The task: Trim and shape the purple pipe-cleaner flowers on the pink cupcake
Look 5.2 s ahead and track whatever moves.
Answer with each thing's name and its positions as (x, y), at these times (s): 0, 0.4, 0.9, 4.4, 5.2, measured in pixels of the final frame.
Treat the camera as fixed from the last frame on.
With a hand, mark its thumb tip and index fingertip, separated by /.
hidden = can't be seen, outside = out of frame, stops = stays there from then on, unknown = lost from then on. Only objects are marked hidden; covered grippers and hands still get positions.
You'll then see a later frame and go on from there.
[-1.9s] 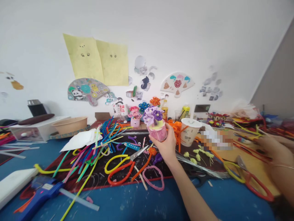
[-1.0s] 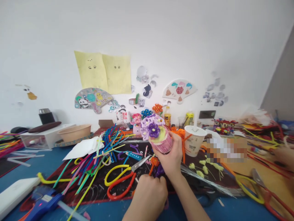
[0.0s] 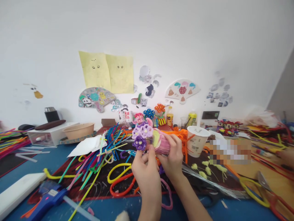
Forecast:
pink pipe-cleaner cupcake with purple flowers: (154, 139) (159, 135) (153, 136) (143, 135) (143, 135)
left hand: (153, 145)/(151, 148) (156, 170)/(155, 193) (145, 157)/(143, 152) (103, 163)/(114, 161) (108, 139)/(111, 141)
right hand: (157, 147)/(166, 135) (155, 144)/(166, 132) (152, 146)/(152, 138) (174, 137)/(166, 140) (153, 144)/(151, 145)

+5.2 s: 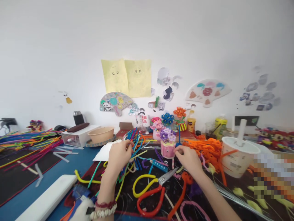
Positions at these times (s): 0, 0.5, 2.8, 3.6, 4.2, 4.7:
long pink pipe cleaner: hidden hidden hidden (157, 148) (161, 146) (167, 146)
left hand: (131, 145)/(133, 147) (125, 144)/(122, 145) unknown
right hand: (177, 152)/(174, 154) (176, 154)/(172, 156) (165, 156)/(160, 152) (187, 139)/(183, 141) (197, 135)/(193, 137) (215, 137)/(216, 138)

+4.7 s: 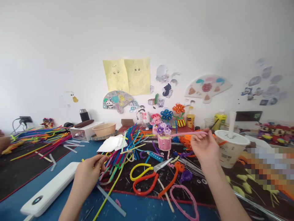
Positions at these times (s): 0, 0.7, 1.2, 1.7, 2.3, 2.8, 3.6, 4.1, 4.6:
long pink pipe cleaner: (160, 138) (172, 134) (172, 135) (166, 129) (171, 144) (178, 140) (179, 137) (175, 133) (177, 137)
left hand: (106, 159)/(106, 167) (119, 156)/(119, 155) (118, 157)/(114, 149) (164, 128)/(166, 132) (167, 133)/(170, 148) (180, 141)/(179, 158) (179, 145)/(177, 156) (170, 146)/(172, 142) (169, 148)/(170, 149)
right hand: (207, 130)/(207, 131) (189, 128)/(187, 130) (179, 132)/(176, 135) (180, 129)/(177, 131) (183, 129)/(178, 131) (182, 129)/(178, 131) (180, 130)/(178, 132) (172, 132)/(173, 136) (179, 128)/(175, 131)

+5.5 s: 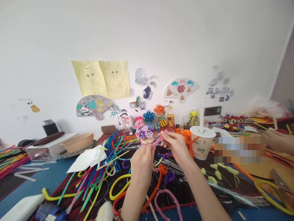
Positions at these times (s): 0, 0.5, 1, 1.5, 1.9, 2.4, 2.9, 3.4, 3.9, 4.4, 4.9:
long pink pipe cleaner: (157, 142) (158, 141) (161, 141) (161, 141) (160, 140) (160, 141) (161, 141) (161, 141) (158, 145) (163, 137) (164, 136)
scissors with yellow and red handles: (121, 187) (121, 187) (121, 187) (121, 187) (121, 187) (121, 187) (121, 187) (121, 187) (133, 186) (128, 179) (134, 182)
left hand: (152, 149)/(153, 150) (149, 151)/(151, 150) (146, 154)/(150, 152) (151, 151)/(154, 150) (147, 150)/(150, 153) (145, 154)/(149, 153) (145, 155)/(148, 151) (148, 154)/(148, 154) (123, 195)/(127, 191) (125, 193)/(121, 199) (134, 193)/(130, 184)
right hand: (160, 133)/(160, 138) (163, 132)/(162, 136) (169, 130)/(169, 132) (169, 131)/(170, 132) (167, 133)/(168, 133) (167, 134)/(169, 133) (167, 133)/(169, 133) (167, 132)/(168, 134) (167, 132)/(167, 134) (177, 127)/(175, 130) (178, 128)/(176, 130)

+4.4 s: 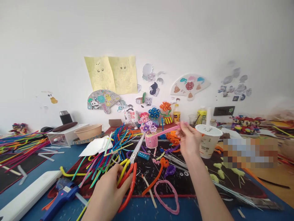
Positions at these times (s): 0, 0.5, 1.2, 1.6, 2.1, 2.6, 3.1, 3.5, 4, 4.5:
long pink pipe cleaner: (166, 131) (167, 130) (162, 133) (160, 138) (157, 138) (158, 135) (162, 134) (163, 134) (164, 129) (172, 133)
scissors with yellow and red handles: (130, 165) (136, 168) (135, 166) (130, 165) (142, 167) (143, 166) (135, 165) (136, 166) (134, 168) (138, 168)
left hand: (127, 177)/(123, 182) (135, 178)/(132, 171) (134, 173)/(131, 169) (133, 169)/(130, 169) (143, 173)/(140, 168) (143, 171)/(141, 169) (136, 169)/(132, 167) (138, 170)/(136, 175) (132, 177)/(130, 188) (136, 175)/(135, 177)
right hand: (180, 122)/(178, 125) (181, 122)/(179, 125) (176, 126)/(172, 129) (172, 125)/(169, 128) (164, 128)/(164, 130) (163, 130)/(163, 134) (173, 127)/(171, 130) (174, 126)/(173, 130) (169, 127)/(164, 128) (152, 136)/(152, 139)

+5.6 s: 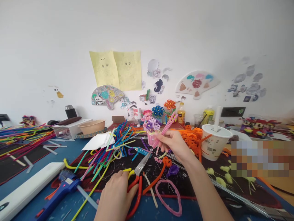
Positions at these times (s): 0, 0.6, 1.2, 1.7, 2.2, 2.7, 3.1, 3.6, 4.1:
scissors with yellow and red handles: (136, 174) (115, 176) stops
left hand: (132, 182)/(130, 182) (154, 149)/(156, 154) (154, 146)/(155, 147) (154, 149)/(156, 152) (153, 147)/(155, 147) (150, 145)/(149, 148) (150, 145)/(150, 149) (150, 145)/(150, 149) (150, 145)/(149, 153)
right hand: (154, 134)/(158, 144) (155, 134)/(158, 144) (156, 133)/(161, 144) (155, 134)/(160, 146) (156, 132)/(159, 143) (154, 132)/(154, 139) (154, 132)/(155, 139) stops

